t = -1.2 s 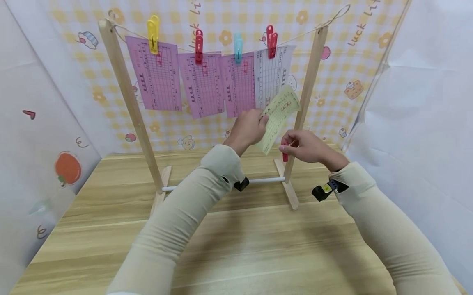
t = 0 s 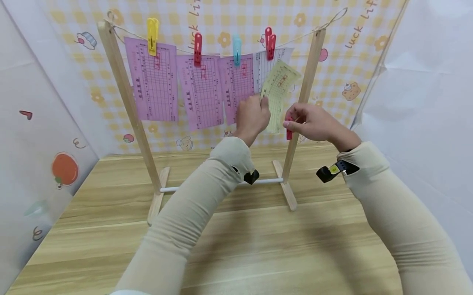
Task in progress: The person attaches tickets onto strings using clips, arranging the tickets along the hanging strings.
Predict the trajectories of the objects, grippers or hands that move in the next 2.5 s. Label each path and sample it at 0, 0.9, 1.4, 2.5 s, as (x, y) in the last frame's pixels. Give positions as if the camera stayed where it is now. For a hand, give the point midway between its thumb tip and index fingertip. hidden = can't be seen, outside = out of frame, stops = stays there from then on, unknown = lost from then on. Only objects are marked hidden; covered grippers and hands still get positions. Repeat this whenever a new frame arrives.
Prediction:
yellow paper ticket: (279, 93) (292, 85) (291, 82) (293, 76)
red plastic clip: (289, 129) (299, 88) (303, 61) (313, 24)
left hand: (264, 102) (280, 89) (280, 87) (281, 80)
right hand: (284, 123) (296, 78) (304, 50) (318, 11)

